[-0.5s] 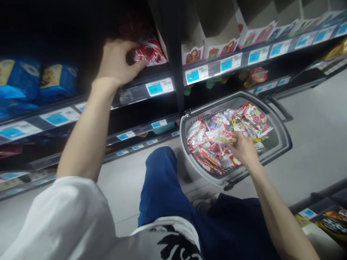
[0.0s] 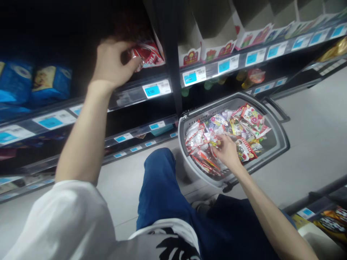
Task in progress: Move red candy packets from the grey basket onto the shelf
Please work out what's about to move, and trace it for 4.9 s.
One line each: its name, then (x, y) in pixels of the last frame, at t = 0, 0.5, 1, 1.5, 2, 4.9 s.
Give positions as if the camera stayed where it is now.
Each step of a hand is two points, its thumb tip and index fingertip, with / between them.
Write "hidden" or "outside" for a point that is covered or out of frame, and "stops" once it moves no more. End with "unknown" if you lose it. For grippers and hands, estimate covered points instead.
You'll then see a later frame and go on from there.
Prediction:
red candy packet: (219, 142) (216, 136) (229, 127) (232, 127) (223, 133) (222, 147)
left hand: (146, 60)/(136, 44) (141, 58)/(136, 43) (144, 57)/(138, 43) (144, 57)/(139, 43) (146, 53)/(138, 43) (147, 56)/(140, 42)
right hand: (213, 145)/(215, 136) (217, 143)/(218, 137) (234, 130)/(233, 121) (240, 129)/(234, 121) (226, 134)/(226, 136) (229, 139)/(229, 137)

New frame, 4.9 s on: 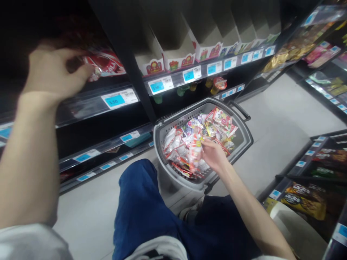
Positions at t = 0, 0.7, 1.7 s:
red candy packet: (102, 61) (98, 55) (73, 32)
red candy packet: (195, 150) (194, 137) (184, 141)
left hand: (99, 65)/(91, 49) (92, 60)/(82, 44) (175, 162)/(182, 139)
right hand: (201, 143)/(201, 140) (196, 142)/(202, 140) (192, 144)/(193, 140)

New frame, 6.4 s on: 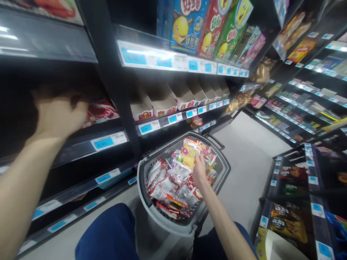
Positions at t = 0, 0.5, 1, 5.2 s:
yellow candy packet: (191, 154) (186, 156) (187, 156) (180, 162)
left hand: (86, 98)/(86, 92) (88, 98)/(88, 94) (90, 101)/(91, 99) (97, 106)/(95, 101)
right hand: (196, 154)/(195, 153) (197, 154)/(193, 160) (197, 156)/(194, 162) (187, 156)/(186, 161)

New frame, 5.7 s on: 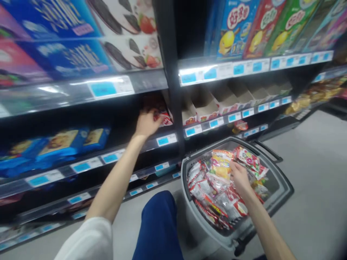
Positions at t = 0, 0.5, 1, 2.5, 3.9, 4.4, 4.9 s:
red candy packet: (162, 116) (161, 113) (154, 112) hidden hidden hidden hidden
yellow candy packet: (222, 165) (224, 168) (207, 182) (164, 121) (159, 118) stops
red candy packet: hidden hidden hidden hidden (219, 200) (216, 202) (216, 193)
left hand: (163, 117)/(159, 112) (165, 115)/(158, 108) (202, 196)/(200, 164) (167, 126)/(164, 117) (208, 209)/(211, 194) (207, 212)/(211, 195) (207, 205)/(207, 186)
right hand: (228, 162)/(227, 166) (231, 163)/(229, 162) (215, 171)/(214, 168) (234, 170)/(234, 168) (229, 192)/(226, 194) (228, 191)/(224, 191) (226, 182)/(226, 182)

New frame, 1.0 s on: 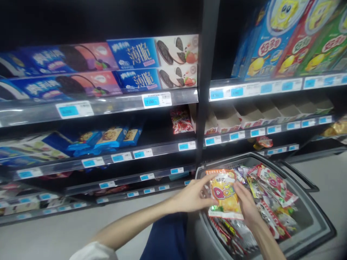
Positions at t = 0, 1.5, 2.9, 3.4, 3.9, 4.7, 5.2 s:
yellow candy packet: (224, 194) (186, 127) (182, 125) stops
red candy packet: hidden hidden (235, 217) (232, 219) (233, 209) (240, 204) (234, 200)
left hand: (219, 206)/(218, 174) (190, 133)/(187, 125) (223, 224)/(227, 208) (221, 227)/(227, 210) (221, 219)/(223, 199) (221, 211)/(219, 217) (218, 205)/(215, 214)
right hand: (234, 184)/(232, 182) (255, 188)/(255, 186) (248, 210)/(244, 213) (246, 209)/(241, 209) (245, 199)/(245, 200) (255, 199)/(258, 200) (247, 195)/(249, 194)

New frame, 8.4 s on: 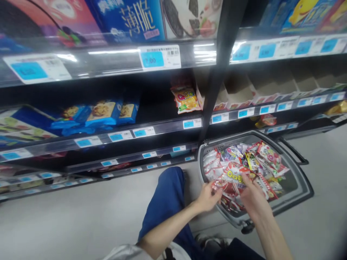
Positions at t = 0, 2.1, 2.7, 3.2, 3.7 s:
red candy packet: (233, 179) (236, 185) (217, 183) (186, 148) (189, 97)
left hand: (223, 190)/(222, 194) (230, 209)/(236, 209) (218, 202)/(212, 173) (186, 165)/(174, 132) (189, 111)/(183, 90)
right hand: (240, 173)/(240, 172) (242, 181)/(230, 181) (221, 175)/(226, 181) (220, 179)/(217, 180) (212, 188)/(203, 172)

